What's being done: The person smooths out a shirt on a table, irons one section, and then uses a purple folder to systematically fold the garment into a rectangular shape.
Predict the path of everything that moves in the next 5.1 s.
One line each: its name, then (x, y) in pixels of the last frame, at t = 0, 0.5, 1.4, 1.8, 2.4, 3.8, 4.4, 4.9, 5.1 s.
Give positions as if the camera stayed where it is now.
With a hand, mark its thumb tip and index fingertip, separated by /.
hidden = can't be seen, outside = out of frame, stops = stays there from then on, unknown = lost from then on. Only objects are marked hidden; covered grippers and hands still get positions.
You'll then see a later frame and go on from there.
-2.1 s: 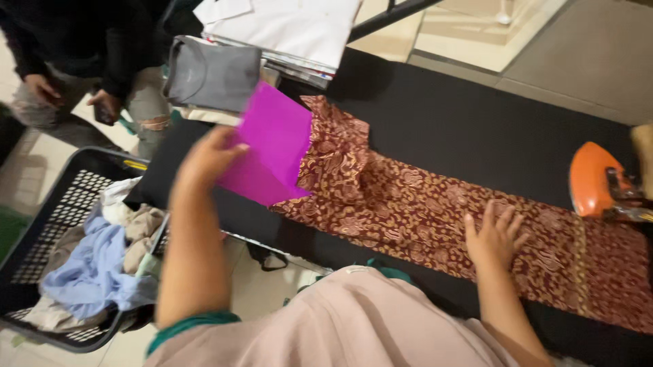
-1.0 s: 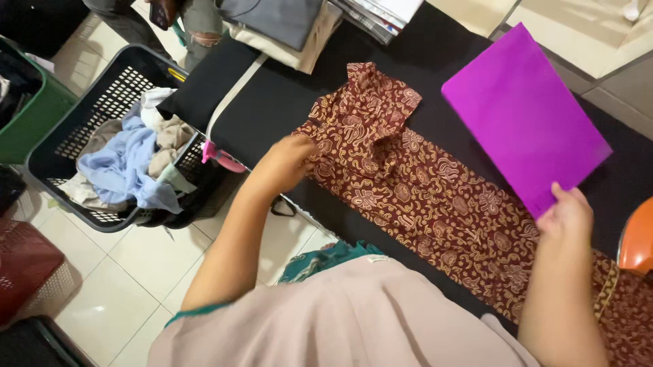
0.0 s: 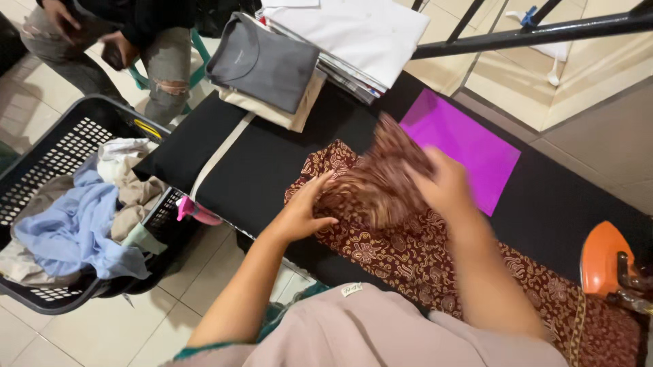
maroon batik shirt: (434, 250) (449, 256) (458, 267) (461, 264) (472, 268) (448, 261) stops
left hand: (338, 223)/(336, 170) (339, 196)/(365, 189) (354, 157)/(351, 157) (352, 173)/(370, 156) (350, 162)/(373, 153) (395, 206)/(397, 182) (377, 182)/(375, 156) (423, 235)/(411, 195) (441, 236)/(435, 205)
right hand: (398, 171)/(412, 160) (482, 322)/(489, 307) (511, 282)/(520, 283) (445, 252)/(459, 249) (394, 253)/(393, 252) (467, 259)/(490, 243) (365, 241)/(373, 209) (512, 260)/(515, 255) (505, 252)/(506, 260)

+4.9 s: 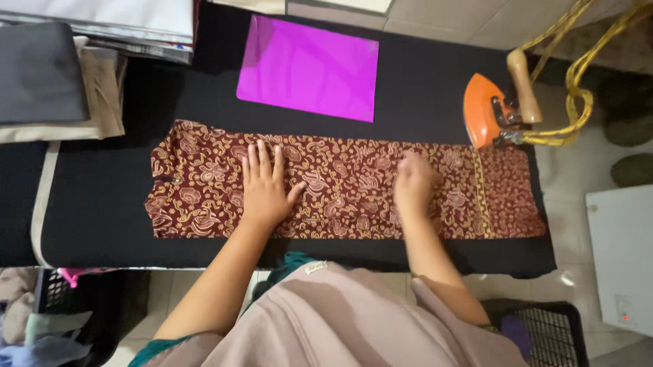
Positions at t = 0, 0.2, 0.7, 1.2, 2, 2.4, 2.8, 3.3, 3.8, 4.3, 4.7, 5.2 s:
maroon batik shirt: (345, 187) (345, 187) (345, 187) (345, 187) (345, 187) (348, 204) (328, 187) (360, 194) (344, 201) (361, 198) (363, 202) (328, 197)
orange iron with wooden handle: (494, 110) (494, 110) (494, 110) (494, 110) (478, 119) (487, 124) (356, 182) (276, 211) (227, 197) (243, 198) (235, 197) (196, 177)
left hand: (306, 183)/(277, 149) (319, 176)/(301, 149) (362, 200)/(346, 161) (292, 168)/(256, 147) (190, 183)/(196, 170) (197, 167)/(173, 170) (208, 140)/(198, 150) (213, 144)/(209, 143) (156, 143)/(150, 129) (203, 141)/(199, 137) (198, 136)/(195, 130) (131, 116)/(131, 105)
right hand: (397, 162)/(399, 155) (393, 156)/(400, 161) (407, 154)/(411, 156) (368, 196)/(386, 166) (483, 89)/(482, 95) (499, 104)/(498, 93) (367, 160)/(363, 133) (281, 194)/(294, 181) (240, 173)/(254, 162) (261, 180)/(274, 169) (252, 178)/(263, 169) (212, 154)/(226, 145)

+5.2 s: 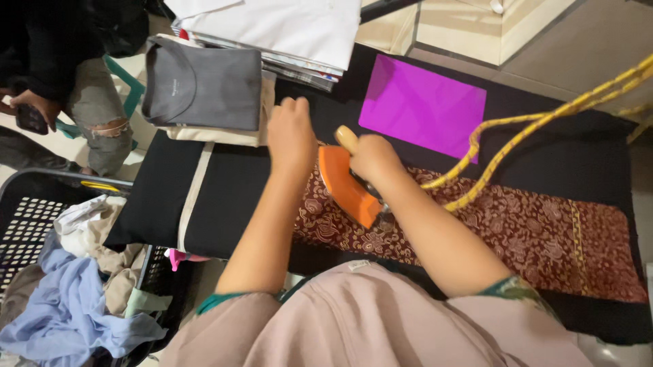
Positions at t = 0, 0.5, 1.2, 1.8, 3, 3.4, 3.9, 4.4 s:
purple plastic folder: (424, 108) (424, 108) (424, 108) (424, 108) (408, 182) (368, 204) stops
maroon batik shirt: (464, 229) (464, 229) (464, 229) (464, 229) (459, 244) (464, 224) stops
orange iron with wooden handle: (352, 181) (361, 193) (558, 235) (608, 177) (587, 152) stops
left hand: (299, 121)/(302, 112) (327, 157)/(326, 137) (350, 197)/(334, 171) (299, 233)/(289, 220) (277, 231)/(272, 229) (273, 223)/(271, 220) (303, 222)/(287, 197) (301, 220)/(289, 193)
right hand: (353, 164)/(361, 158) (363, 165)/(366, 160) (582, 224)/(585, 228) (638, 161)/(637, 161) (453, 203)/(477, 179) (414, 226)/(438, 203) (410, 230)/(433, 211) (409, 236)/(426, 216)

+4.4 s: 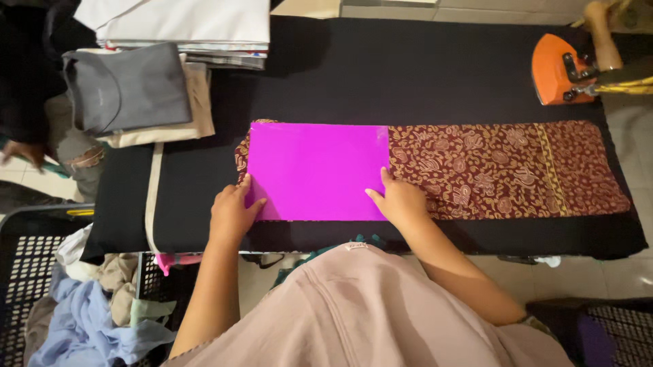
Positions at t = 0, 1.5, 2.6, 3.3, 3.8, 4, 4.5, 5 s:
purple plastic folder: (318, 171) (454, 169) (431, 172) (443, 167) (359, 160) (341, 106) (398, 66) (399, 65)
maroon batik shirt: (428, 170) (363, 175) (406, 172) (443, 168) stops
left hand: (264, 201)/(248, 178) (456, 194)/(434, 154) (436, 175)/(427, 155) (428, 168)/(414, 143) (318, 161)/(304, 142) (294, 128)/(275, 110) (335, 62)/(345, 61) (451, 156)/(450, 149)
right hand: (368, 194)/(384, 172) (591, 170)/(612, 175) (466, 189)/(461, 173) (504, 173)/(510, 148) (501, 171)/(508, 147) (512, 166)/(517, 142) (652, 176)/(620, 187) (557, 166)/(552, 164)

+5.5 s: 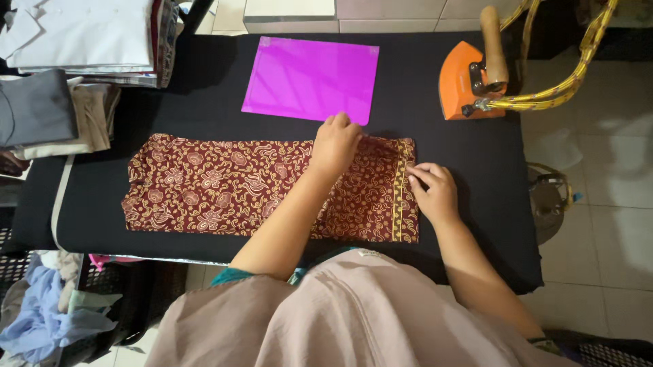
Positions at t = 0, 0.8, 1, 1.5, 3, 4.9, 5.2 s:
maroon batik shirt: (271, 188) (276, 188) (274, 188) (271, 188) (249, 190) (331, 206) (338, 222)
left hand: (359, 135)/(357, 133) (363, 137)/(358, 137) (362, 140)/(358, 138) (351, 163)/(346, 155) (278, 177)/(270, 157) (106, 206)/(115, 187) (118, 180)/(114, 167)
right hand: (410, 178)/(409, 170) (404, 169)/(404, 159) (404, 169)/(404, 160) (404, 167)/(404, 159) (343, 189)/(349, 163) (576, 204)/(552, 187) unknown

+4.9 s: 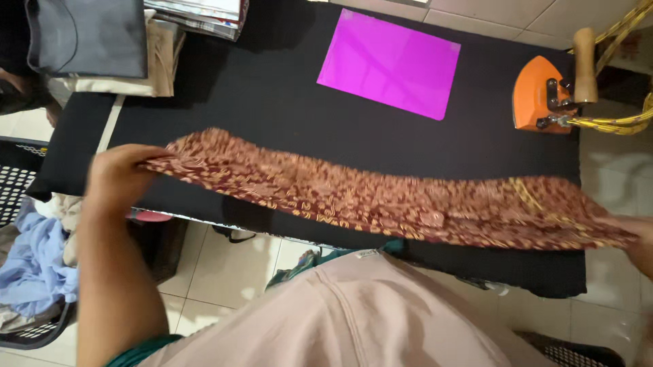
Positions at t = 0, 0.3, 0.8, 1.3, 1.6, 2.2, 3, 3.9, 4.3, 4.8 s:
maroon batik shirt: (383, 202) (381, 221) (347, 192) (362, 188) (349, 190) (319, 182) (350, 185) (354, 183) (344, 182) (336, 181)
left hand: (154, 169)/(170, 150) (178, 142)/(175, 128) (120, 180)/(116, 188) (167, 184)/(152, 189) (203, 178)/(195, 165) (322, 189)/(312, 162) (304, 183)/(308, 180) (343, 192)/(340, 189) (341, 186)/(337, 187) (365, 209)/(365, 202)

